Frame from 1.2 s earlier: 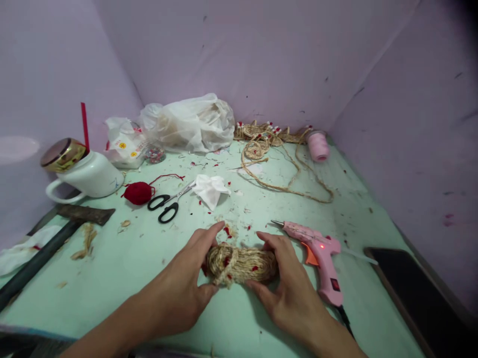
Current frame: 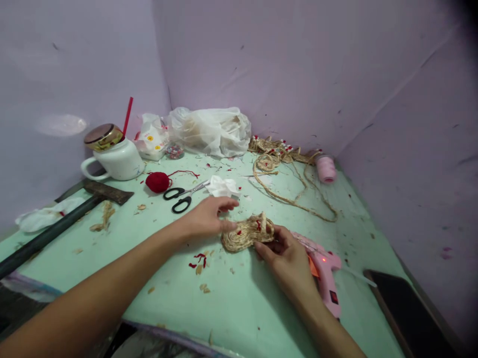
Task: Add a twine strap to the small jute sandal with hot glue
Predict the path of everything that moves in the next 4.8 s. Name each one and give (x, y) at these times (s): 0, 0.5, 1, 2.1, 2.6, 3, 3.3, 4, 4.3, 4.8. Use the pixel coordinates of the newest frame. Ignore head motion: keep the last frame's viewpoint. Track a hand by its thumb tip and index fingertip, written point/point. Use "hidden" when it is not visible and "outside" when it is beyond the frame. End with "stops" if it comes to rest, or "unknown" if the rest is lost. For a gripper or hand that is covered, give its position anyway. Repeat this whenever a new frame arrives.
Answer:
small jute sandal: (247, 233) (248, 234) (249, 234) (246, 234) (247, 233) (245, 234) (245, 234) (243, 243) stops
left hand: (240, 231)/(242, 211) (240, 244)/(244, 232) (240, 245)/(243, 235) (235, 242)/(231, 234) (236, 241)/(231, 234) (225, 209)/(228, 213) (215, 198)/(216, 195) (231, 227)/(233, 231) (219, 232)/(222, 241) (227, 235)/(226, 244)
right hand: (255, 242)/(258, 227) (255, 246)/(258, 238) (256, 247)/(260, 236) (250, 254)/(243, 249) (252, 256)/(252, 248) (289, 239)/(300, 228) (277, 245)/(289, 238) (262, 243)/(268, 216) (265, 247)/(267, 243) (261, 252)/(259, 247)

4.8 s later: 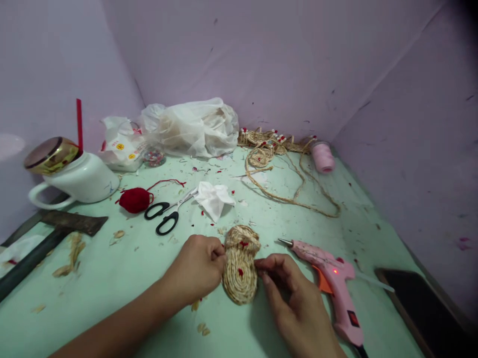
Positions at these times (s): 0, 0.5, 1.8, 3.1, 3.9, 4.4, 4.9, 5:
small jute sandal: (240, 264) (243, 262) (239, 248) (237, 245) (238, 246) (239, 246) (231, 238) (235, 238)
left hand: (222, 255)/(223, 267) (226, 256)/(226, 267) (230, 263)/(237, 227) (230, 262)/(233, 252) (232, 260)/(232, 260) (232, 261)/(231, 261) (225, 252)/(227, 249) (225, 250)/(228, 246)
right hand: (264, 274)/(260, 267) (263, 264)/(263, 259) (250, 271)/(239, 252) (256, 263)/(260, 262) (262, 270)/(261, 252) (259, 264)/(257, 249) (268, 255)/(271, 239) (271, 250)/(266, 243)

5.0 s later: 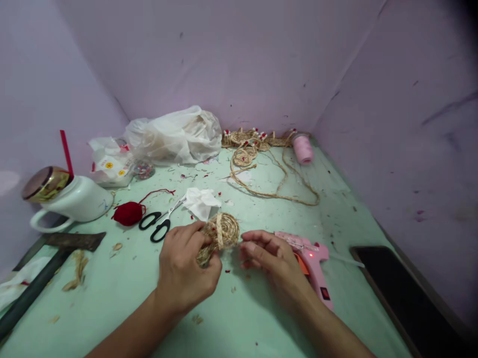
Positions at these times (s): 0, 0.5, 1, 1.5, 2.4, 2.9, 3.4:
small jute sandal: (218, 238) (226, 243) (226, 238) (238, 250) (231, 269) (232, 258) (234, 256)
left hand: (210, 250)/(212, 246) (219, 255)/(223, 253) (226, 250)/(221, 246) (224, 251)/(223, 252) (219, 258)/(222, 240) (220, 257)/(228, 246) (218, 259)/(223, 258)
right hand: (247, 245)/(245, 239) (239, 246)/(243, 248) (237, 247)/(235, 237) (241, 245)/(239, 231) (233, 257)/(234, 243) (235, 246)/(244, 234) (237, 246)/(245, 234)

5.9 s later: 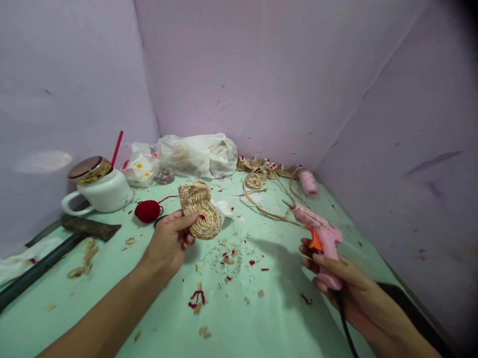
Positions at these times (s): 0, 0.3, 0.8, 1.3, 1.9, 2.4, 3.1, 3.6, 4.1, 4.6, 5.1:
small jute sandal: (199, 210) (202, 210) (236, 245) (236, 248) (238, 252) (238, 249) (237, 251) (238, 247) (238, 249) (239, 250) (231, 252)
pink hot glue gun: (323, 233) (326, 221) (309, 231) (304, 234) stops
left hand: (203, 215)/(193, 219) (203, 216)/(195, 219) (239, 248)/(237, 250) (242, 252)/(239, 255) (223, 234)/(220, 242) (241, 227)/(233, 241) unknown
right hand: (312, 255)/(308, 245) (308, 237)/(306, 233) (299, 238)/(293, 248) (298, 233)/(293, 239) (305, 237)/(301, 238) (246, 233)/(243, 243) (246, 234)/(241, 231) (244, 234)/(238, 226) (264, 222)/(259, 225) (248, 233)/(239, 224) (243, 232)/(232, 228)

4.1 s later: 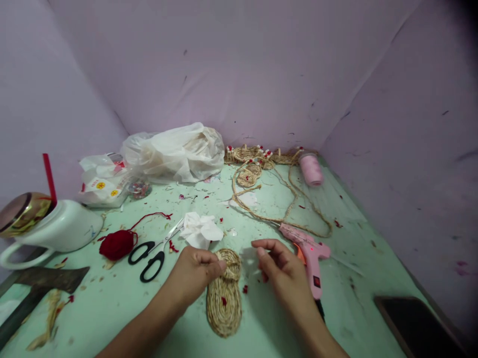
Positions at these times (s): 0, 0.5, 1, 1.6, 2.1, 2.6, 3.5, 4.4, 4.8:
small jute sandal: (224, 293) (225, 296) (216, 301) (216, 303) (218, 297) (218, 295) (224, 304) (219, 298) (222, 294)
left hand: (230, 263)/(220, 281) (232, 264)/(223, 280) (209, 258)/(213, 266) (211, 271)/(225, 265) (216, 260)/(218, 261) (228, 264)/(218, 281) (230, 266)/(222, 284) (222, 264)/(222, 273) (219, 255)/(209, 279)
right hand: (255, 250)/(251, 250) (237, 265)/(225, 255) (230, 267)/(216, 262) (229, 266)/(218, 265) (229, 272)/(223, 258) (231, 274)/(224, 247) (226, 276)/(216, 256) (228, 274)/(222, 252) (242, 259)/(236, 256)

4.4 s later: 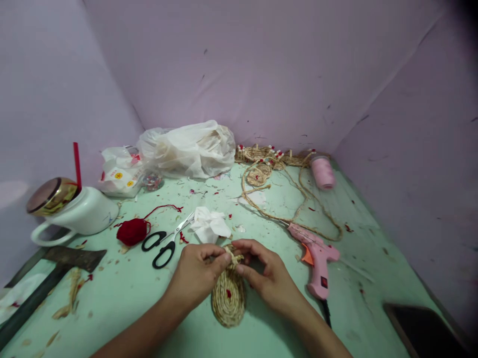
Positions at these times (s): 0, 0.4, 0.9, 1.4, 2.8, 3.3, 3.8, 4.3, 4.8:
left hand: (232, 256)/(231, 264) (229, 247)/(219, 269) (232, 262)/(228, 264) (233, 252)/(223, 247) (211, 245)/(220, 243) (207, 261)/(228, 258) (225, 254)/(230, 255) (226, 257)/(230, 263) (229, 257)/(227, 264)
right hand: (237, 266)/(232, 245) (251, 254)/(245, 251) (238, 262)/(242, 268) (237, 262)/(239, 259) (237, 260)/(239, 254) (235, 266)/(239, 257) (233, 266)/(237, 257) (248, 251)/(244, 250) (250, 252)/(245, 250)

